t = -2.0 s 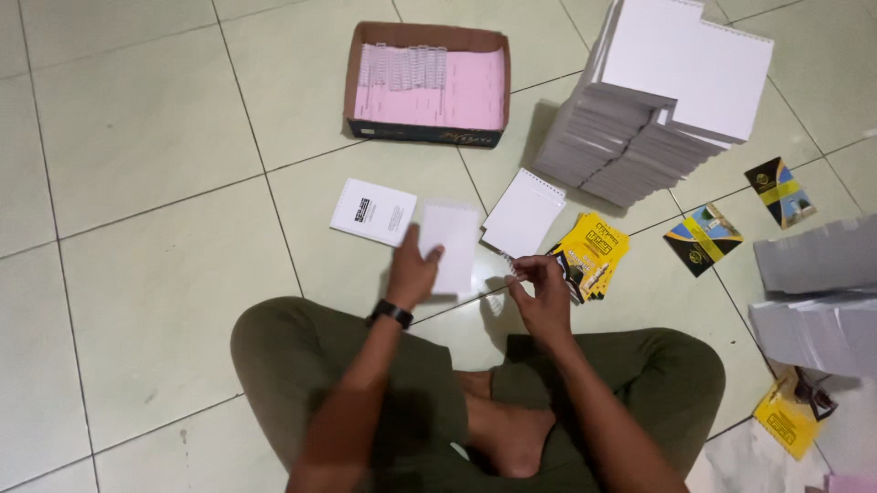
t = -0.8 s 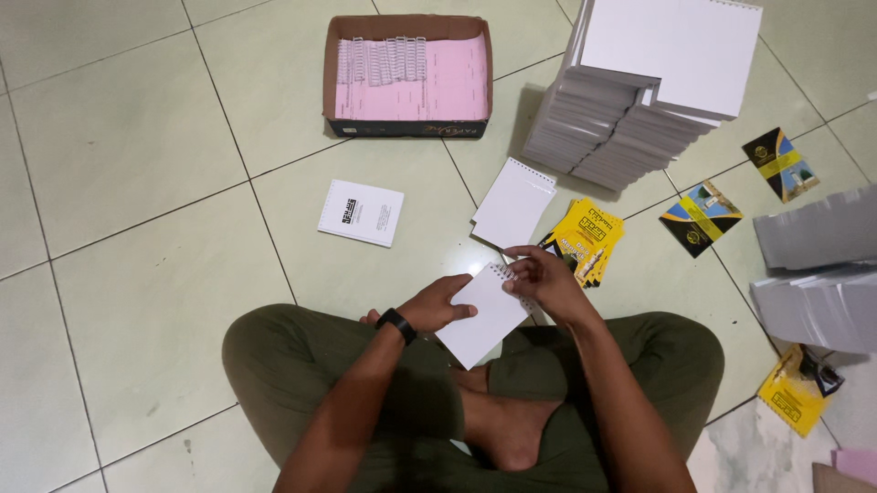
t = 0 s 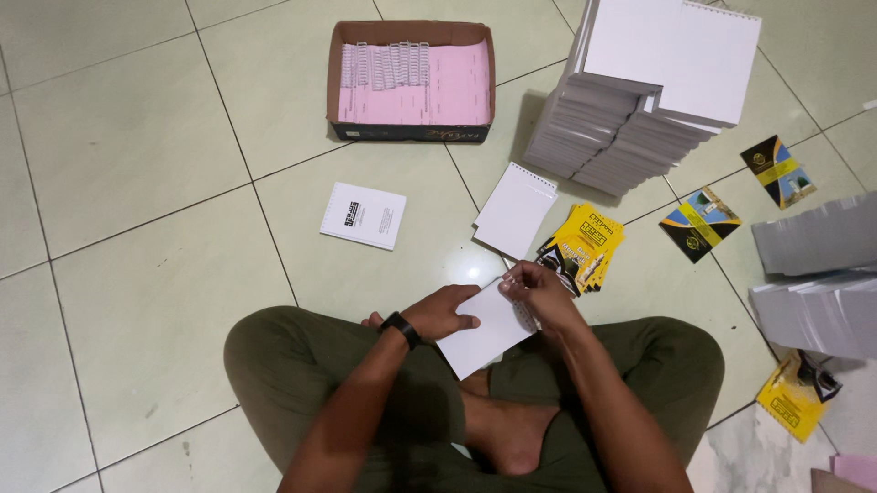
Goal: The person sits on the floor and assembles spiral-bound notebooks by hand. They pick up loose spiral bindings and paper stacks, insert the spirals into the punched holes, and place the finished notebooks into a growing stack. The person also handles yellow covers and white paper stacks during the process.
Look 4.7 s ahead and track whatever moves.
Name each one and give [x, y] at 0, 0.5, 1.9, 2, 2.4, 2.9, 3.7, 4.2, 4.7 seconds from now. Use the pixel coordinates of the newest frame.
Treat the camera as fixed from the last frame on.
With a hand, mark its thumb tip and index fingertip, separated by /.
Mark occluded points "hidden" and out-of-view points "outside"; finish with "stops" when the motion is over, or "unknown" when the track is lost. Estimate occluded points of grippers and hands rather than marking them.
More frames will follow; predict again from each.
blank white punched notebook: [485, 327] [482, 321] [483, 323] [482, 324] [480, 323] [477, 318] [473, 313] [470, 308] [469, 305]
wire spiral binding: [521, 301] [512, 282] [517, 283] [515, 282] [515, 281] [514, 282] [514, 272] [507, 267] [502, 262]
left hand: [490, 327]/[485, 292] [484, 322]/[483, 289] [492, 325]/[491, 284] [488, 325]/[489, 285] [486, 323]/[488, 284] [479, 321]/[483, 284] [489, 314]/[481, 272] [476, 315]/[480, 279] [468, 306]/[475, 279]
right hand: [499, 296]/[503, 288] [496, 290]/[502, 282] [506, 289]/[511, 291] [503, 291]/[511, 290] [502, 289]/[509, 287] [509, 283]/[508, 288] [509, 288]/[512, 291] [503, 285]/[507, 283] [518, 281]/[513, 289]

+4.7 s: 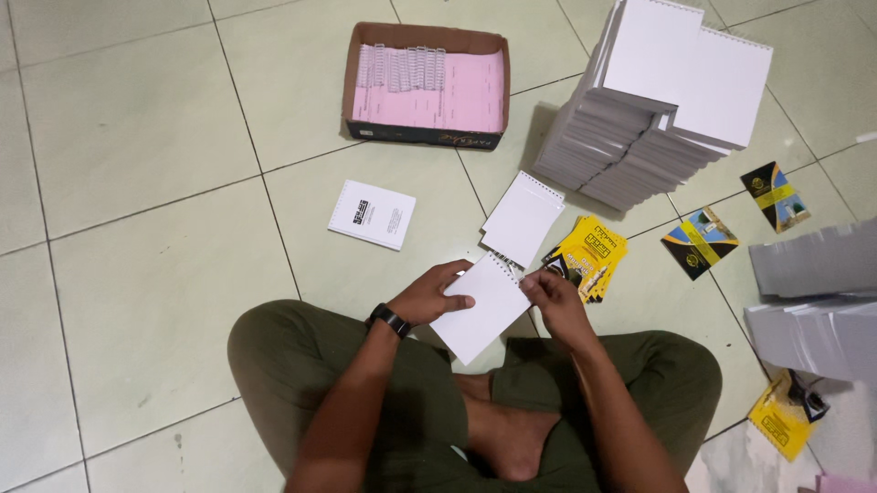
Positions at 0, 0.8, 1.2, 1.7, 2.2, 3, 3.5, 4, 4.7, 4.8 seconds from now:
blank white punched notebook: [478, 308] [481, 310] [482, 312] [483, 320] [485, 327] [482, 316] [481, 306] [493, 272] [514, 254] [601, 210]
wire spiral binding: [511, 268] [513, 272] [516, 274] [518, 284] [523, 294] [519, 282] [518, 270] [502, 241] [519, 220] [625, 162]
left hand: [478, 309]/[485, 284] [482, 314]/[488, 286] [481, 316]/[488, 290] [484, 320]/[488, 285] [487, 325]/[497, 303] [482, 316]/[489, 290] [478, 307]/[485, 283] [483, 286]/[478, 265] [441, 253]/[438, 238] [445, 257]/[443, 244]
right hand: [526, 288]/[521, 296] [521, 296]/[528, 294] [517, 297]/[526, 296] [516, 294]/[520, 281] [517, 299]/[515, 293] [516, 309]/[520, 308] [515, 291]/[521, 284] [496, 294]/[505, 276] [529, 285]/[545, 268] [601, 254]/[624, 233]

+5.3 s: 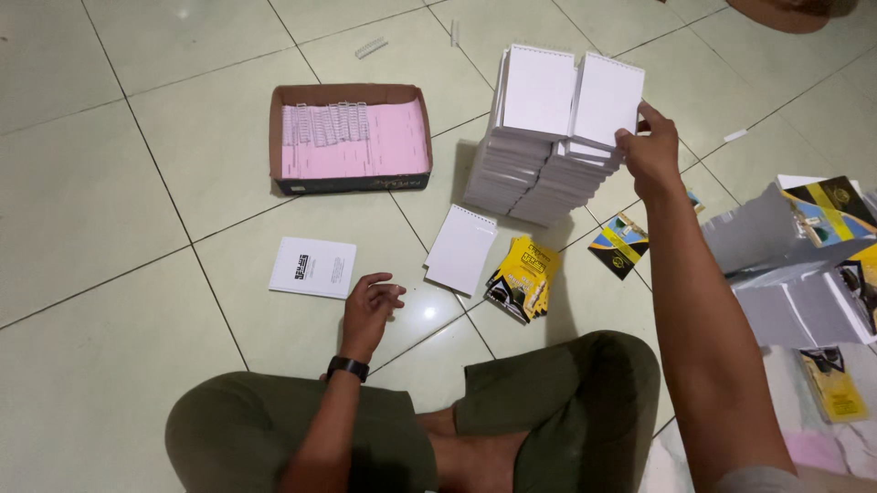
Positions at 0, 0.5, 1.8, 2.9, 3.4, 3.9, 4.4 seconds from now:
yellow notebook cover: [863, 274] [863, 274] [863, 274] outside outside [757, 383] [757, 383]
thick stack of printed white pages: [830, 304] [830, 304] [830, 304] [830, 304] [830, 304] [830, 304] [863, 293]
left hand: [397, 300]/[392, 285] [401, 304]/[403, 309] [445, 405]/[429, 412] outside [850, 289]/[860, 270] [855, 289]/[860, 265] outside/[823, 278]
right hand: [617, 130]/[643, 101] [650, 188]/[637, 200] [538, 367]/[534, 351] outside outside [762, 390]/[774, 421] outside

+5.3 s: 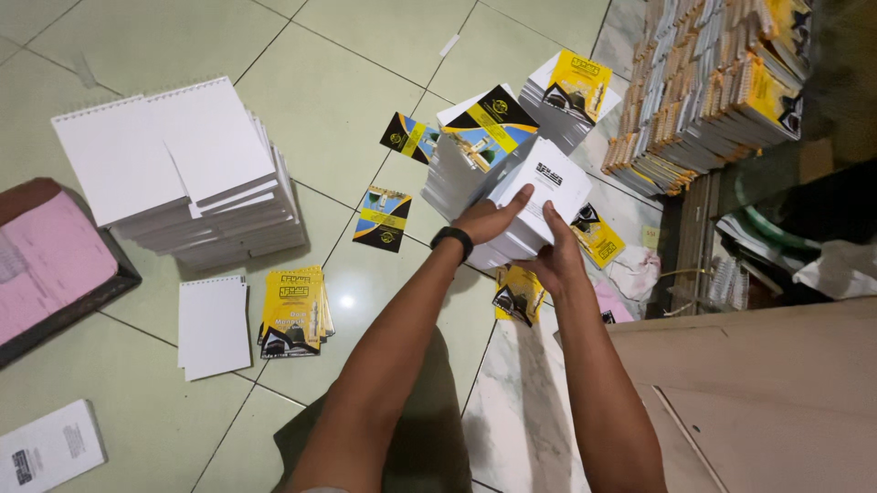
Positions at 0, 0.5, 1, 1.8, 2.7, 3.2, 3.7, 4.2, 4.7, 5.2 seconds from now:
left hand: [543, 192]/[503, 221] [538, 215]/[489, 228] [528, 190]/[495, 211] [538, 185]/[508, 218] [536, 180]/[510, 211] [533, 181]/[508, 220] [533, 176]/[512, 215] [532, 187]/[501, 209] [529, 199]/[486, 213] [520, 231]/[491, 220]
right hand: [548, 197]/[544, 206] [553, 212]/[545, 218] [543, 201]/[540, 208] [549, 189]/[533, 209] [555, 189]/[532, 218] [547, 188]/[540, 213] [558, 179]/[547, 219] [551, 185]/[534, 214] [551, 199]/[533, 214] [539, 229]/[540, 223]

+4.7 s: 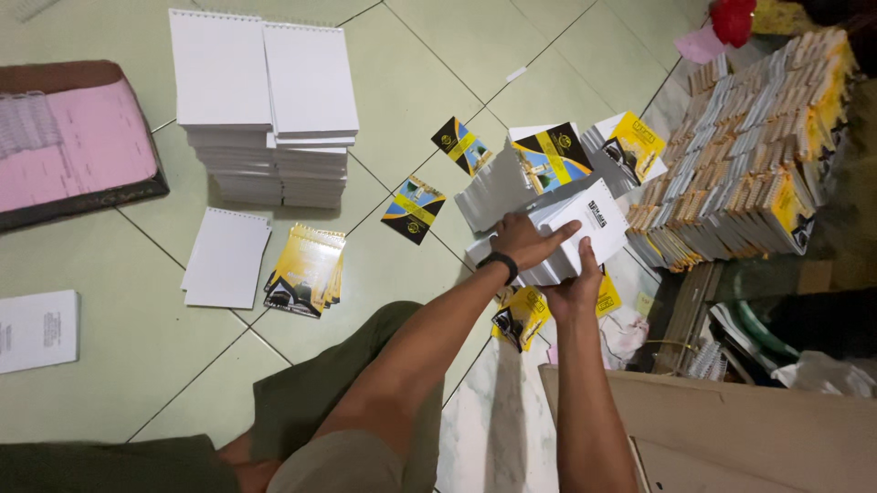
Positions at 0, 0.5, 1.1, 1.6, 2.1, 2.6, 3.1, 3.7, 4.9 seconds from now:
thick stack of printed white pages: [577, 231] [574, 244] [431, 351] [205, 355] [116, 333] [130, 327] [125, 331] [133, 331] [109, 358]
left hand: [586, 226]/[528, 230] [570, 252]/[533, 237] [413, 391]/[403, 326] [37, 356]/[117, 312] outside/[38, 302] outside/[61, 300] [95, 358]/[53, 301] [101, 347]/[66, 304] outside/[19, 337]
right hand: [596, 234]/[565, 244] [579, 258]/[574, 254] [438, 394]/[435, 355] [201, 413]/[213, 332] [146, 411]/[131, 306] [154, 398]/[157, 310] [151, 406]/[164, 316] [162, 405]/[169, 314] [140, 419]/[159, 369]

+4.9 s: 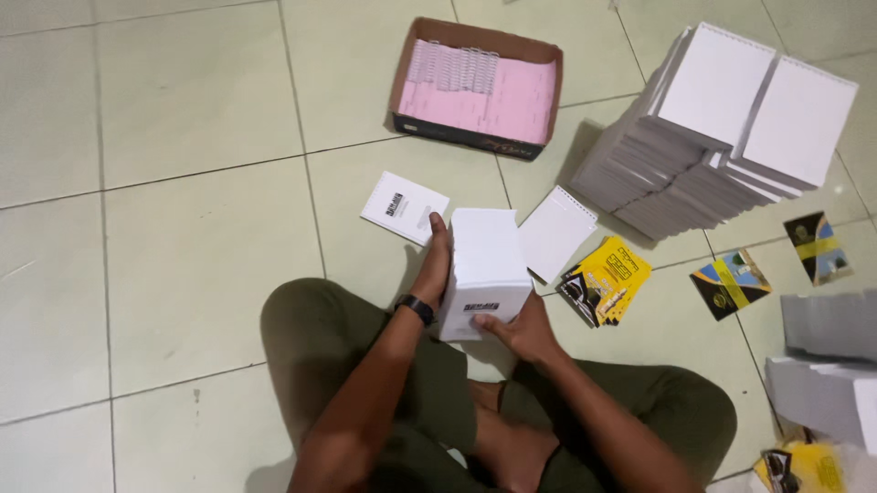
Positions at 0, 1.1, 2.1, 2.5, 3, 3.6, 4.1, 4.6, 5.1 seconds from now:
thin stack of printed white pages: [404, 208] [404, 208] [404, 208] [404, 208] [396, 207] [434, 213] [452, 207] [475, 208] [455, 216]
thick stack of printed white pages: [484, 273] [480, 293] [306, 213] [293, 216] stops
left hand: [449, 201]/[463, 226] [416, 262]/[448, 284] [251, 201]/[279, 220] [268, 189]/[253, 220] [409, 231]/[410, 237] [414, 227]/[408, 207] [438, 218]/[433, 207] [473, 235]/[444, 202] [225, 209]/[206, 232]
right hand: [477, 330]/[499, 301] [470, 308]/[475, 294] [283, 220]/[308, 215] [294, 198]/[336, 198] [408, 231]/[421, 194] [430, 235]/[441, 217] [456, 240]/[480, 219] [470, 241]/[503, 223] [338, 209]/[363, 191]

